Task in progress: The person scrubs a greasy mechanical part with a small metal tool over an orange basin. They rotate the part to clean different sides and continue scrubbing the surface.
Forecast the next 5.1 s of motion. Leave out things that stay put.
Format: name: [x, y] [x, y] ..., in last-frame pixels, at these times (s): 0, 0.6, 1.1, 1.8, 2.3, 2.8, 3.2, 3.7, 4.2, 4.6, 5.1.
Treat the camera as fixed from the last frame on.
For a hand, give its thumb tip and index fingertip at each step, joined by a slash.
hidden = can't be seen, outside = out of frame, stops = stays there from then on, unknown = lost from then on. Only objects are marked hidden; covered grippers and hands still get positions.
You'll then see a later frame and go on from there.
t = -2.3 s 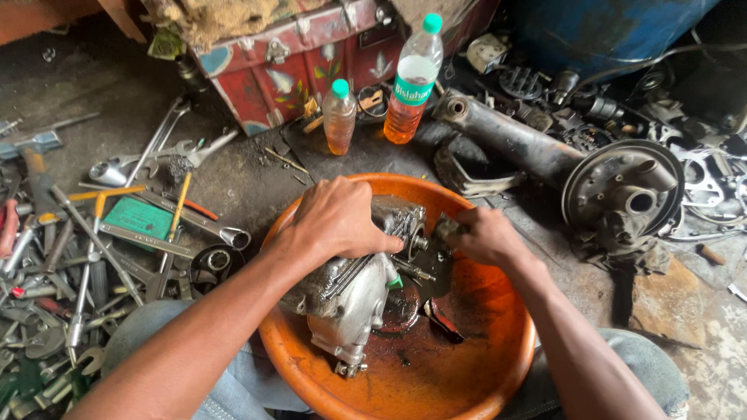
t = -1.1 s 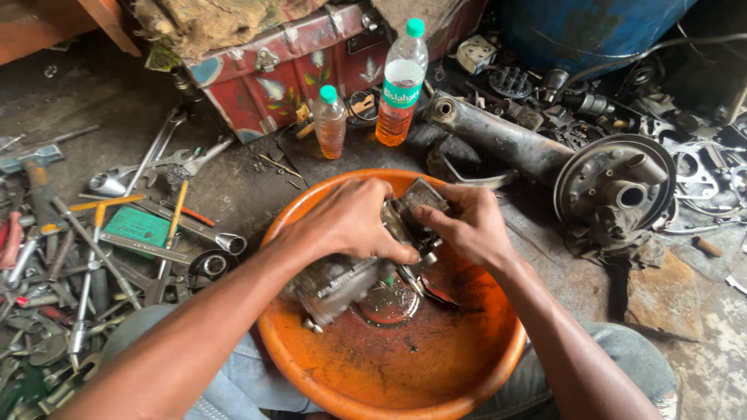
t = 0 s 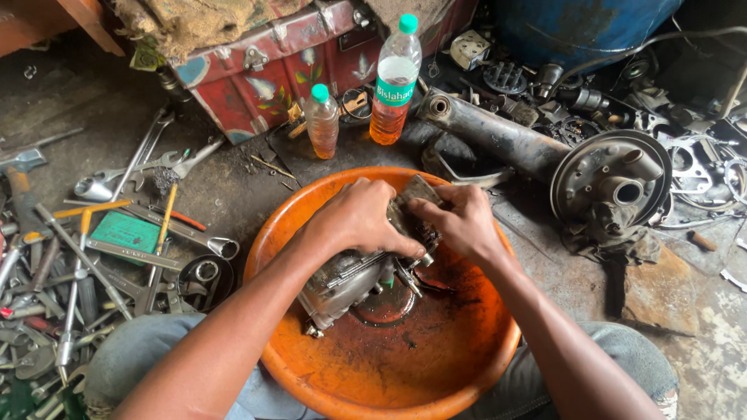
greasy metal engine part: [362, 266] [361, 260] [360, 257] [385, 239] [336, 246] [343, 267] [349, 262] [346, 265] [353, 258] [354, 260] [350, 250]
small grimy wire brush: [420, 195] [439, 203] [427, 196] [441, 189] [447, 194] [454, 201] [389, 193] [384, 202] [418, 185] [390, 199] [408, 194]
left hand: [414, 253]/[378, 223] [403, 167]/[360, 216] [402, 162]/[358, 206] [368, 283]/[354, 254] [350, 259]/[339, 231] [396, 250]/[383, 226] [403, 247]/[398, 207] [404, 254]/[401, 198] [398, 246]/[394, 189] [397, 233]/[401, 198] [363, 216]/[390, 200]
right hand: [419, 206]/[421, 204] [434, 209]/[439, 203] [423, 208]/[426, 208] [437, 193]/[437, 193] [413, 205]/[415, 206] [456, 219]/[449, 208] [393, 212]/[388, 183] [389, 214]/[385, 191] [412, 195]/[416, 176] [392, 217]/[387, 188] [405, 208]/[402, 189]

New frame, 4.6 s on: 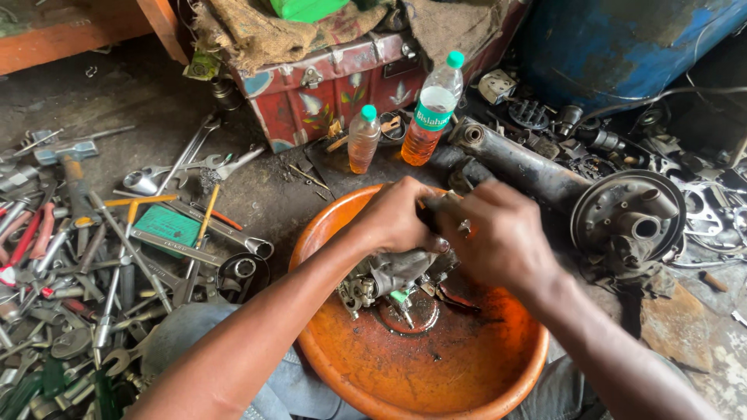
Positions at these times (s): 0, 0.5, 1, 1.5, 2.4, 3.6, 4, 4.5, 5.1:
greasy metal engine part: [397, 266] [395, 256] [387, 247] [387, 252] [383, 252] [380, 252] [389, 265] [376, 260] [374, 249]
small grimy wire brush: [441, 211] [457, 207] [431, 239] [426, 238] hidden hidden hidden hidden hidden
flat metal scraper blade: [460, 302] [460, 302] hidden hidden [454, 303] [441, 278] [436, 264] [428, 241] [416, 205]
left hand: [439, 244]/[442, 213] [411, 226]/[434, 214] [423, 189]/[424, 203] [426, 194]/[424, 201] [393, 232]/[409, 198] [401, 166]/[389, 205] [405, 176]/[399, 217] [391, 168]/[388, 206] [384, 157]/[378, 181]
right hand: [441, 227]/[439, 201] [453, 220]/[452, 202] [430, 249]/[435, 230] [432, 255]/[433, 233] [436, 285]/[457, 280] [461, 255]/[462, 249] [438, 240]/[444, 242] [413, 265]/[416, 251] [425, 211]/[427, 204]

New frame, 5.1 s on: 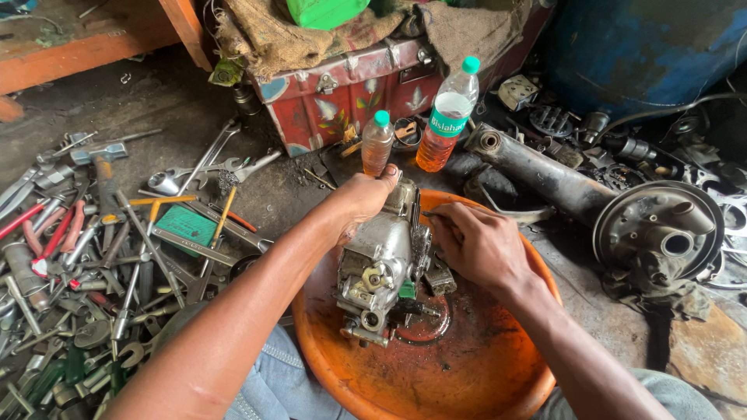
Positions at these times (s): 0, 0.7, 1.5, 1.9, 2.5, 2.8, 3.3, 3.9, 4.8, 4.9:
flat metal scraper blade: [427, 217] hidden hidden [429, 222] [447, 223] [459, 223] [428, 227] [431, 224] [424, 233] [426, 231]
left hand: [397, 166]/[391, 190] [412, 175]/[401, 212] [416, 175]/[400, 206] [418, 176]/[404, 204] [419, 177]/[403, 209] [415, 178]/[402, 208] [421, 180]/[408, 215] stops

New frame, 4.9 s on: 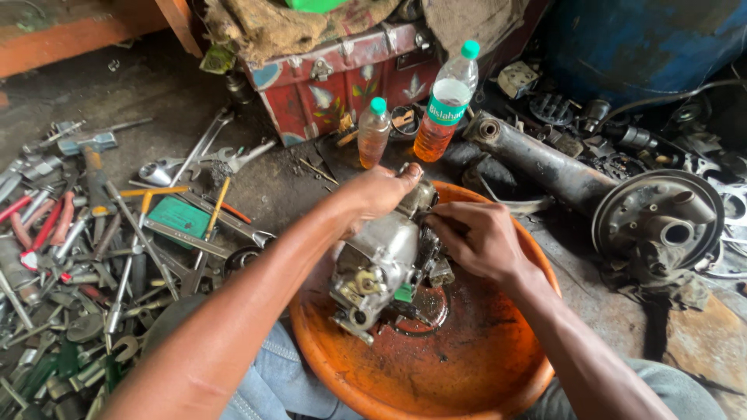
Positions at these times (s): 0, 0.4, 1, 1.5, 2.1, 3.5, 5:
flat metal scraper blade: [425, 217] [432, 216] [444, 214] [454, 212] [426, 226] [423, 230] hidden
right hand: [434, 219]/[432, 208] [428, 210]/[433, 211] [429, 211]/[434, 209] [443, 215]/[444, 209] [431, 231]/[426, 234] [426, 233]/[426, 223] [430, 217]/[432, 209]

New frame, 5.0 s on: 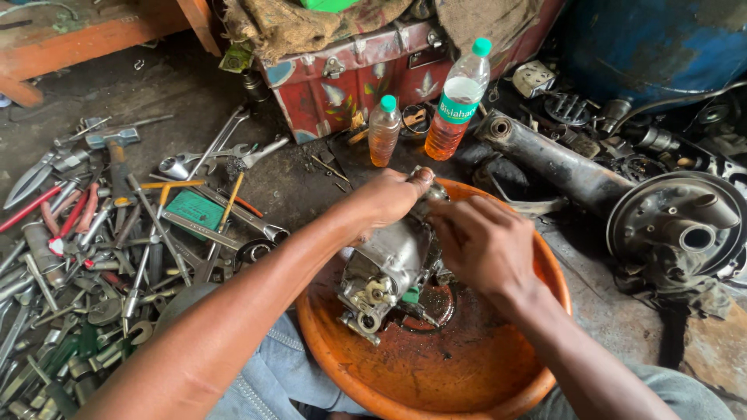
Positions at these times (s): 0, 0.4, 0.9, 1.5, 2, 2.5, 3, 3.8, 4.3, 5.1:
flat metal scraper blade: hidden hidden [464, 227] [456, 230] [426, 229] [427, 225] [428, 221] [428, 225] [446, 239] [426, 228]
right hand: [438, 215]/[440, 206] [437, 214]/[434, 209] [445, 216]/[446, 207] [439, 221]/[437, 215] [432, 238]/[434, 238] [447, 230]/[434, 224] [431, 232]/[426, 223] [431, 233]/[427, 225] [434, 236]/[430, 228] [429, 231]/[428, 225]

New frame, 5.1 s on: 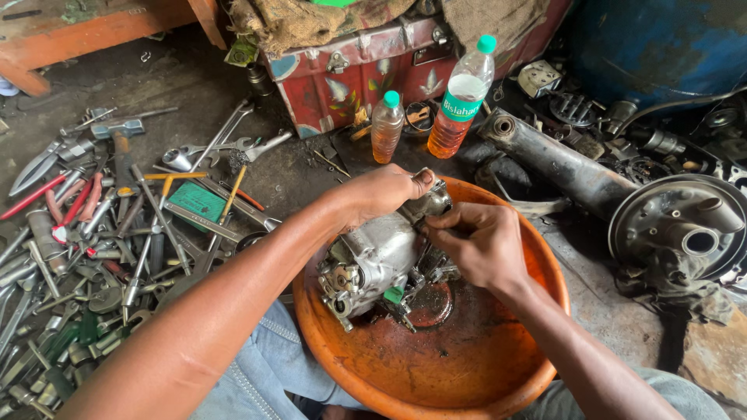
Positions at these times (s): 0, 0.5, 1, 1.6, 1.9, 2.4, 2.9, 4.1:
flat metal scraper blade: [427, 226] [467, 225] [462, 308] [445, 292] stops
left hand: [433, 177]/[427, 205] [426, 178]/[418, 202] [419, 174]/[413, 197] [424, 181]/[413, 202] [422, 175]/[420, 191] [430, 171]/[421, 196] [432, 169]/[424, 194] [441, 172]/[435, 195]
right hand: [432, 230]/[430, 224] [472, 224]/[471, 218] [443, 301]/[452, 288] [440, 264]/[444, 238] [466, 261]/[464, 250] [434, 229]/[439, 213] [443, 228]/[438, 204] [444, 234]/[442, 221]

